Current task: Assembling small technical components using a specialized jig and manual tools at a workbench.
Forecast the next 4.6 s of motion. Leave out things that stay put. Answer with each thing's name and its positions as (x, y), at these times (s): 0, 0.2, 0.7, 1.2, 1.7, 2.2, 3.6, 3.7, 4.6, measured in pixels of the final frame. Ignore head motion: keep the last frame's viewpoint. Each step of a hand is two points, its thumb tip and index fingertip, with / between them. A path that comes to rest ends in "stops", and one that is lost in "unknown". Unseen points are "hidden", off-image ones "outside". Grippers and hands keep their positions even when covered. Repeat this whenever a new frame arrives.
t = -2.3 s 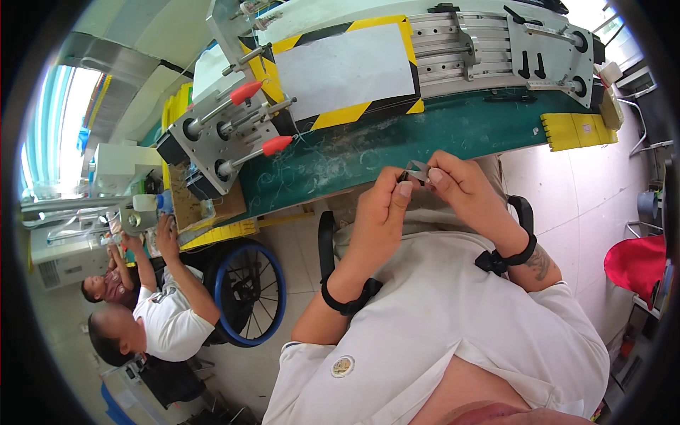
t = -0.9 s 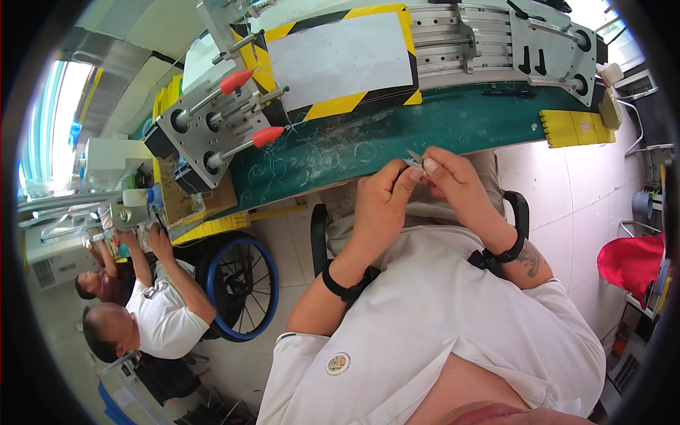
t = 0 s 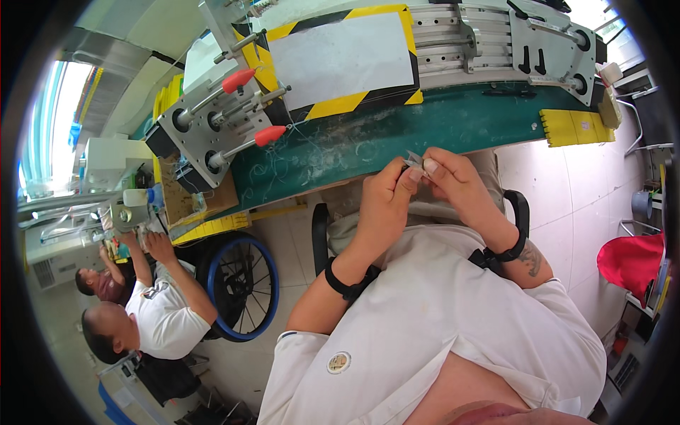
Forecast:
small thread snips: (415, 160) (414, 162) (417, 160) (419, 155) (416, 162) (418, 159) (418, 163) (419, 163) (429, 171)
left hand: (416, 166)/(413, 181) (419, 167)/(412, 180) (418, 167)/(410, 176) (415, 165)/(404, 177) (417, 167)/(410, 176) (416, 166)/(408, 178) (417, 167)/(409, 177) (417, 167)/(408, 178) (416, 181)/(422, 182)
right hand: (425, 163)/(429, 183) (426, 161)/(431, 181) (426, 161)/(431, 181) (429, 157)/(432, 174) (426, 163)/(430, 181) (428, 161)/(431, 179) (430, 163)/(434, 181) (429, 164)/(433, 182) (439, 167)/(438, 184)

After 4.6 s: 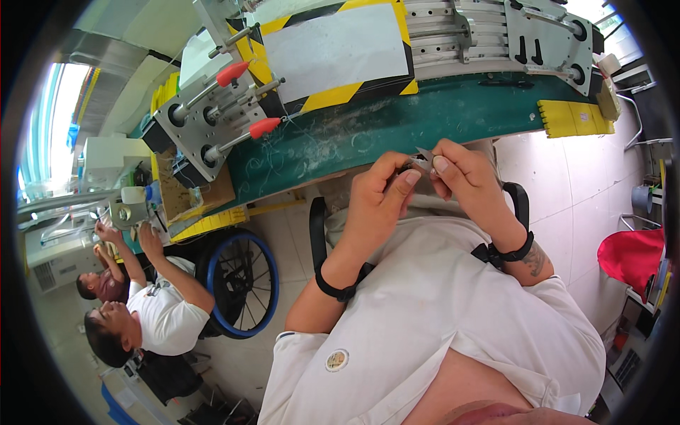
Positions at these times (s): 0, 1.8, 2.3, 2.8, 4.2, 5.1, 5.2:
small thread snips: (424, 159) (414, 153) (438, 108) (429, 79) stops
slim pink utility knife: hidden hidden hidden (449, 166) (328, 31) (333, 59) (333, 59)
left hand: (413, 172)/(419, 173) (413, 162)/(407, 172) (407, 160)/(400, 168) (387, 154)/(372, 138) (300, 97)/(288, 95) (231, 79)/(253, 43) (244, 74)/(265, 50)
right hand: (436, 157)/(435, 174) (420, 159)/(423, 175) (450, 114)/(440, 104) (442, 149)/(414, 135) (276, 60)/(283, 57) (289, 70)/(289, 55) (288, 71)/(287, 55)

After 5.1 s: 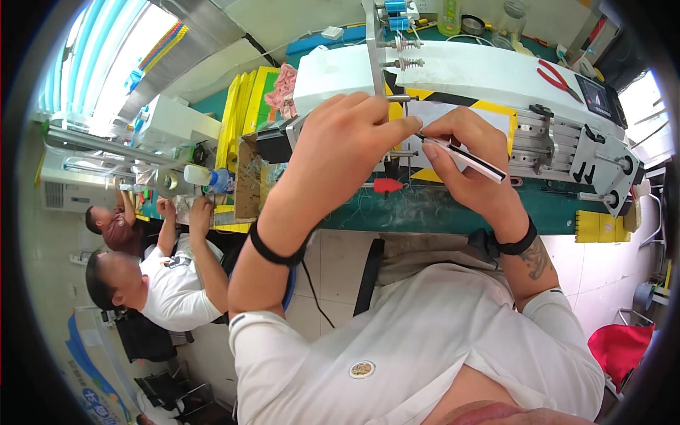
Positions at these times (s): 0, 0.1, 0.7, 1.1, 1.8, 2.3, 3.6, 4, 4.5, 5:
slim pink utility knife: (464, 157) (464, 158) (493, 187) (470, 197) (473, 200) (457, 206) hidden hidden hidden (512, 189)
left hand: (374, 131)/(407, 111) (385, 131)/(411, 119) (388, 146)/(408, 136) (416, 202)/(406, 194) (279, 194)/(267, 169) (393, 182)/(403, 176) (568, 193)/(562, 182) (577, 187)/(574, 180) (576, 189)/(578, 190) (560, 206)/(562, 206)
right hand: (426, 149)/(431, 136) (425, 149)/(430, 136) (449, 170)/(452, 159) (436, 193)/(441, 190) (435, 195)/(438, 189) (423, 198)/(426, 187) (521, 210)/(530, 191) (520, 212)/(529, 193) (520, 214)/(530, 198) (517, 210)/(528, 198)

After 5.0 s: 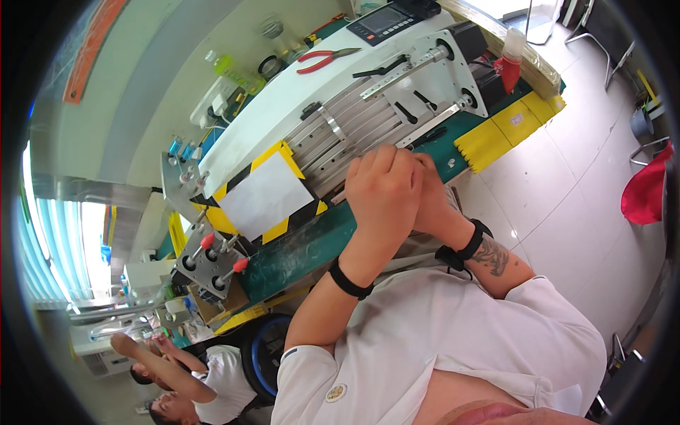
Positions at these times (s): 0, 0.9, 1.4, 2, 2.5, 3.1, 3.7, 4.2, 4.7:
thin clear line with small black bead: hidden hidden hidden (330, 238) (472, 183) hidden hidden hidden hidden
left hand: (411, 164)/(408, 165) (394, 331)/(384, 338) (383, 315)/(375, 316) (336, 252)/(323, 253) (452, 220)/(459, 191) (466, 178)/(478, 154) (466, 184)/(477, 152) (469, 181)/(461, 164) (491, 204)/(490, 202)
right hand: (386, 195)/(386, 179) (295, 271)/(296, 267) (279, 281)/(290, 280) (337, 239)/(332, 231) (501, 197)/(504, 190) (567, 122)/(568, 123) (536, 137)/(537, 136) (570, 164)/(570, 164) (597, 196)/(596, 197)

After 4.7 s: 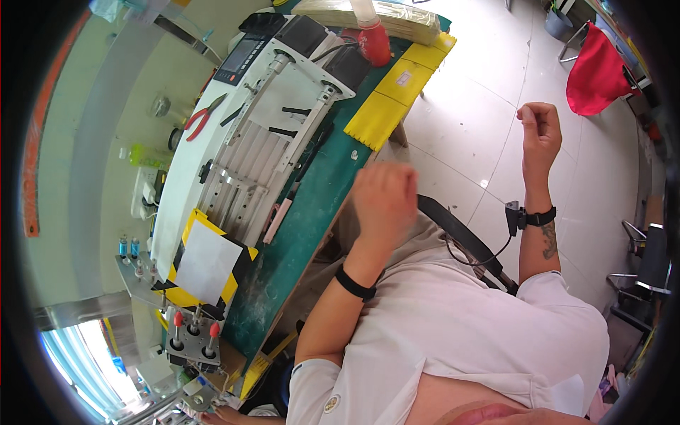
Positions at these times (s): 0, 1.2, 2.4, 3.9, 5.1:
left hand: (413, 175)/(409, 174) (466, 202)/(469, 181) (382, 147)/(376, 117) (248, 100)/(246, 98) (293, 325)/(278, 335)
right hand: (526, 108)/(526, 109) (547, 110)/(546, 110) (434, 94)/(427, 88) (321, 205)/(303, 194) (200, 288)/(186, 279)

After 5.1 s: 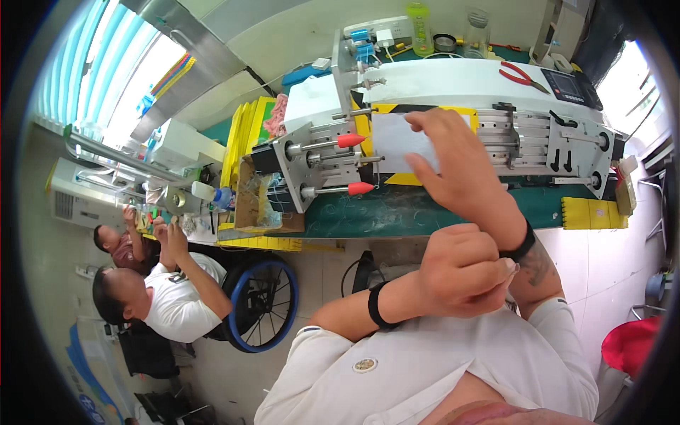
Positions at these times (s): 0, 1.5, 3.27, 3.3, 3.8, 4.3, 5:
thin clear line with small black bead: hidden hidden (558, 249) (556, 247) (546, 229) (541, 223) (535, 215)
left hand: (500, 272)/(508, 271) (555, 227)/(572, 212) (554, 247)/(562, 242) (552, 246)/(559, 241) (542, 226)/(539, 227) (541, 205)/(541, 203) (504, 244)/(515, 234)
right hand: (420, 155)/(416, 133) (595, 249)/(597, 249) (554, 259)/(559, 257) (552, 258)/(557, 256) (552, 233)/(554, 233) (578, 182)/(580, 176) (561, 226)/(561, 230)

